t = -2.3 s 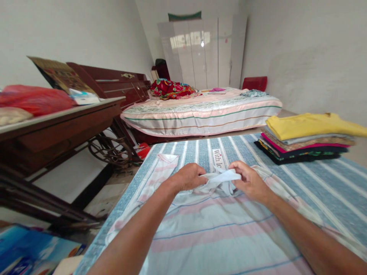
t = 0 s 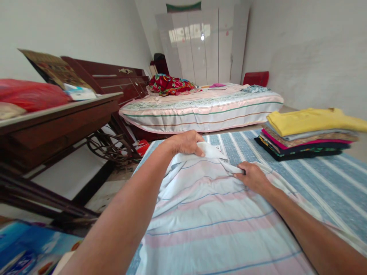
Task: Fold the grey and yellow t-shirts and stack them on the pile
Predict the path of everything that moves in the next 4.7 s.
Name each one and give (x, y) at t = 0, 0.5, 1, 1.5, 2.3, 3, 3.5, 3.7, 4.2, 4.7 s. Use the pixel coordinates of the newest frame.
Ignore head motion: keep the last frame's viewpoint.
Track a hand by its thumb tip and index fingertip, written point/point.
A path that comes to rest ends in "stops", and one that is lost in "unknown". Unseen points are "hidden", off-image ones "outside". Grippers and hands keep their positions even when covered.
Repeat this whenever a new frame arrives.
pale long-sleeved shirt with pink stripes: (218, 223) (221, 217) (224, 213) (217, 215) (217, 215) (218, 215) (219, 216) (219, 218) (221, 237) (226, 269)
left hand: (202, 157)/(202, 155) (198, 148)/(198, 147) (199, 145)/(197, 145) (180, 157)/(179, 160) unknown
right hand: (236, 174)/(238, 175) (247, 163)/(249, 162) (265, 155)/(269, 157) (267, 164)/(270, 168) (266, 164)/(268, 169) (266, 163)/(268, 167) (270, 160)/(270, 163) (254, 163)/(255, 157) (250, 174)/(247, 169) (326, 270)/outside

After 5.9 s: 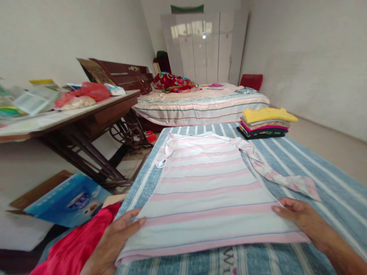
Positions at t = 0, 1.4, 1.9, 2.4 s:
left hand: (150, 217)/(146, 213) (190, 178)/(193, 178) (201, 168)/(201, 169) (197, 164)/(199, 167)
right hand: (272, 206)/(277, 214) (273, 219)/(274, 221) unknown

